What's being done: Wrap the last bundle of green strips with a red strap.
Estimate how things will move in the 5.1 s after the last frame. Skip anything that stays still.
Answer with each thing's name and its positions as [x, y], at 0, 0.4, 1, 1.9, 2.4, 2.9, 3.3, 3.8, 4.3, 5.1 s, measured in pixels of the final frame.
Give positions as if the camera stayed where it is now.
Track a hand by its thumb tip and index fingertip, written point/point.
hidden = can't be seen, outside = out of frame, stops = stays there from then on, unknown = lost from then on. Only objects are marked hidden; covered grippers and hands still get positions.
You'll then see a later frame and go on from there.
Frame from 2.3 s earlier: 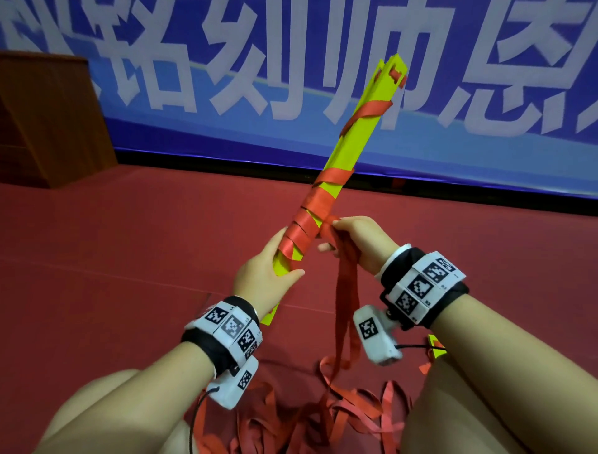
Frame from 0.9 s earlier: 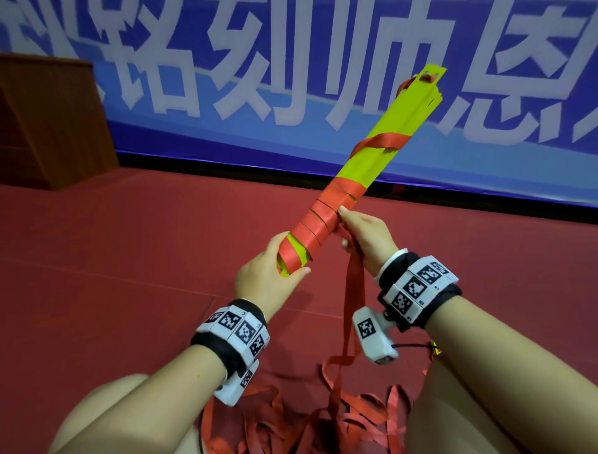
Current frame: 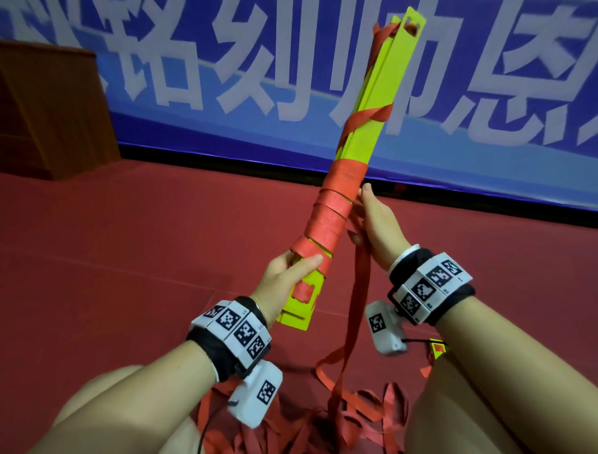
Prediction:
bundle of yellow-green strips: [348, 170] [322, 165] [328, 161] [343, 170] [341, 169] [352, 181] [375, 197] [350, 185] [319, 150] [304, 139]
long red strap: [362, 271] [360, 283] [343, 282] [343, 286] [339, 285] [360, 285] [348, 290] [354, 280] [347, 269] [346, 281]
left hand: [319, 259]/[317, 262] [303, 248]/[301, 248] [307, 246]/[306, 240] [315, 257]/[297, 213] [311, 255]/[298, 210] [310, 251]/[295, 208] [312, 258]/[304, 218] [323, 265]/[314, 258] [307, 247]/[292, 216] [301, 239]/[279, 201]
right hand: [362, 181]/[341, 200] [323, 225]/[327, 229] [326, 233]/[329, 230] [330, 234]/[334, 230] [329, 239]/[318, 242] [350, 233]/[335, 227] [342, 213]/[347, 226] [339, 205]/[345, 218] [329, 212]/[317, 206] [322, 235]/[321, 229]

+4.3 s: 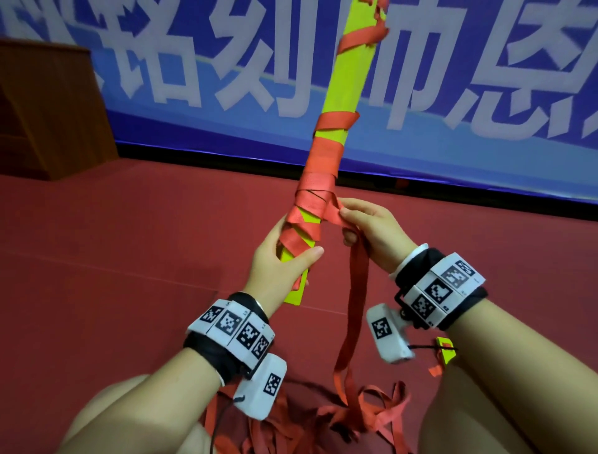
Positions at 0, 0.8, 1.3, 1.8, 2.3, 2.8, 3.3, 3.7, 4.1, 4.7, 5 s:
bundle of yellow-green strips: [329, 148] [313, 136] [311, 135] [325, 140] [321, 141] [355, 153] [375, 182] [372, 170] [344, 182] [362, 167] [315, 152]
long red strap: [359, 271] [358, 284] [357, 284] [349, 286] [351, 287] [346, 293] [348, 294] [353, 282] [356, 284] [356, 281] [345, 295]
left hand: [318, 249]/[301, 217] [311, 241]/[288, 201] [312, 244]/[289, 209] [308, 249]/[276, 195] [297, 235]/[273, 191] [306, 244]/[288, 199] [311, 246]/[315, 209] [310, 240]/[316, 231] [315, 256]/[303, 226] [329, 273]/[315, 225] [285, 227]/[304, 231]
right hand: [339, 212]/[327, 206] [332, 236]/[331, 231] [330, 221]/[341, 232] [316, 253]/[311, 251] [319, 239]/[301, 242] [325, 246]/[317, 247] [322, 213]/[329, 241] [334, 207]/[344, 224] [326, 212]/[333, 236] [329, 204]/[335, 200] [309, 216]/[304, 196]

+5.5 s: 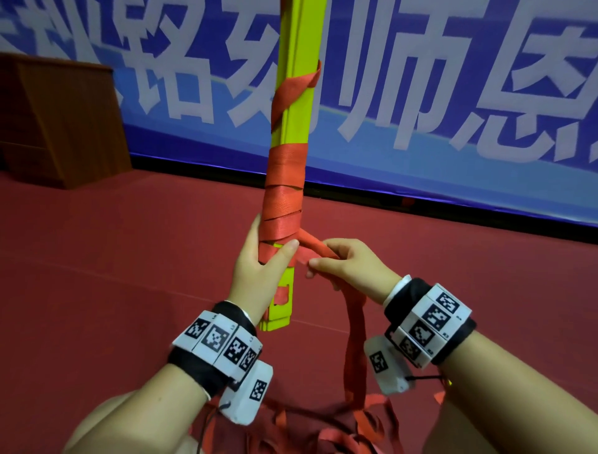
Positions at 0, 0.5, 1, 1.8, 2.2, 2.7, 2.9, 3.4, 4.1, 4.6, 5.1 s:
bundle of yellow-green strips: [289, 159] [303, 164] [302, 163] [379, 209] [362, 187] [350, 181] [342, 170] [352, 193] [377, 192] [368, 184] [352, 178]
long red strap: [355, 309] [329, 309] [335, 311] [353, 312] [364, 309] [366, 305] [364, 304] [368, 311] [370, 304] [377, 307] [383, 311]
left hand: [294, 241]/[279, 209] [301, 249]/[285, 216] [295, 252]/[280, 219] [312, 259]/[312, 227] [338, 281]/[330, 260] [328, 269]/[313, 239] [329, 263]/[308, 227] [320, 268]/[298, 222] [343, 290]/[329, 254] [336, 287]/[315, 246] [312, 274]/[293, 231]
right hand: [310, 262]/[308, 265] [320, 247]/[309, 262] [307, 260]/[302, 263] [334, 227]/[336, 249] [336, 229]/[337, 224] [331, 231]/[329, 209] [327, 227]/[326, 213] [340, 254]/[341, 255] [347, 224]/[350, 215] [347, 223]/[342, 222] [346, 258]/[352, 253]

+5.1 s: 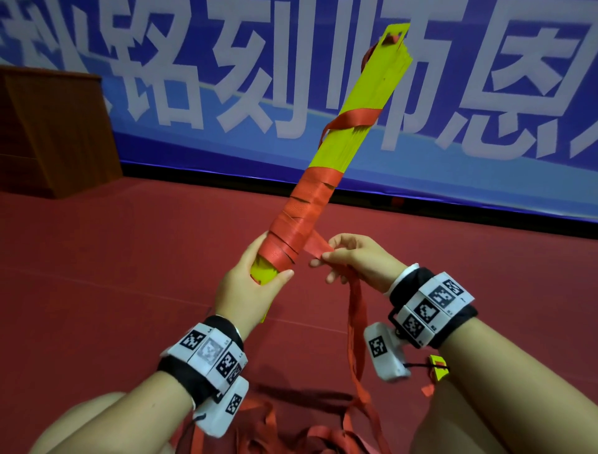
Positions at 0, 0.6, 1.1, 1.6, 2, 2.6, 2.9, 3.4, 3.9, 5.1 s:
bundle of yellow-green strips: [323, 178] [368, 201] [341, 195] [338, 188] [328, 198] [329, 200] [348, 208] [339, 205] [332, 211] [321, 234]
long red strap: [357, 304] [350, 305] [349, 290] [356, 292] [342, 301] [348, 299] [343, 300] [339, 302] [348, 304] [353, 317]
left hand: [288, 271]/[270, 230] [309, 288]/[309, 252] [340, 296]/[317, 264] [317, 287]/[298, 245] [302, 280]/[280, 244] [305, 276]/[283, 241] [313, 283]/[292, 239] [310, 297]/[303, 272] [296, 288]/[284, 260] [306, 299]/[293, 266]
right hand: [322, 255]/[327, 250] [327, 212]/[341, 216] [318, 225]/[323, 214] [325, 218]/[320, 209] [319, 221]/[320, 209] [325, 218]/[340, 192] [327, 210]/[344, 199] [322, 220]/[328, 207] [327, 246]/[320, 243] [316, 241]/[316, 251]

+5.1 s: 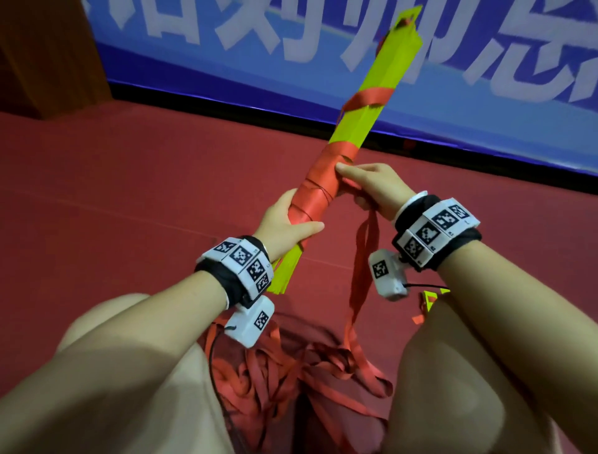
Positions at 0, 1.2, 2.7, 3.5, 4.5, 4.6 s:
bundle of yellow-green strips: [341, 157] [362, 145] [330, 145] [330, 140] [343, 145] [339, 147]
long red strap: [366, 243] [364, 234] [355, 236] [369, 228] [368, 233] [366, 233]
left hand: [321, 224]/[308, 191] [328, 204]/[323, 168] [341, 211]/[325, 186] [324, 202]/[307, 155] [323, 218]/[306, 172] [321, 216]/[302, 170]
right hand: [335, 165]/[333, 176] [348, 155]/[352, 150] [330, 156]/[328, 135] [346, 165]/[342, 150] [333, 164]/[335, 163] [333, 164]/[330, 158]

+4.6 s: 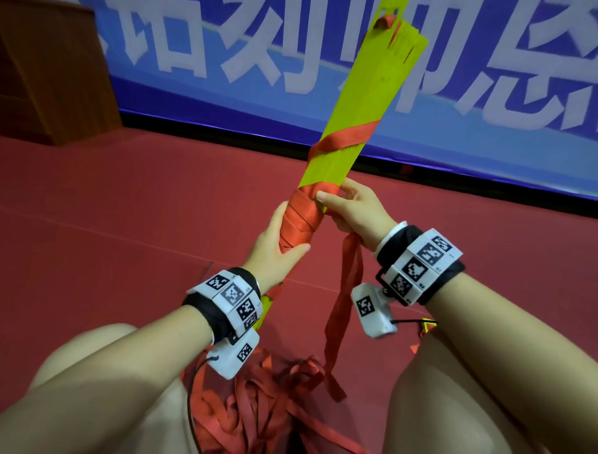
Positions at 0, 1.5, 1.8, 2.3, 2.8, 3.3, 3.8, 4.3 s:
bundle of yellow-green strips: [324, 178] [311, 199] [326, 204] [307, 186] [301, 209] [303, 214] [306, 239] [309, 213]
long red strap: [351, 262] [341, 267] [335, 266] [328, 266] [340, 268] [343, 277] [336, 278] [338, 268]
left hand: [307, 244]/[290, 199] [311, 247]/[294, 202] [317, 240]/[306, 205] [301, 237]/[296, 194] [306, 239]/[297, 196] [320, 235]/[293, 198] [301, 244]/[298, 202] [317, 253]/[297, 200]
right hand: [318, 194]/[315, 188] [317, 190]/[320, 184] [318, 194]/[326, 188] [301, 203]/[300, 188] [308, 206]/[300, 201] [317, 199]/[328, 181] [318, 205]/[319, 192] [315, 185]/[313, 173]

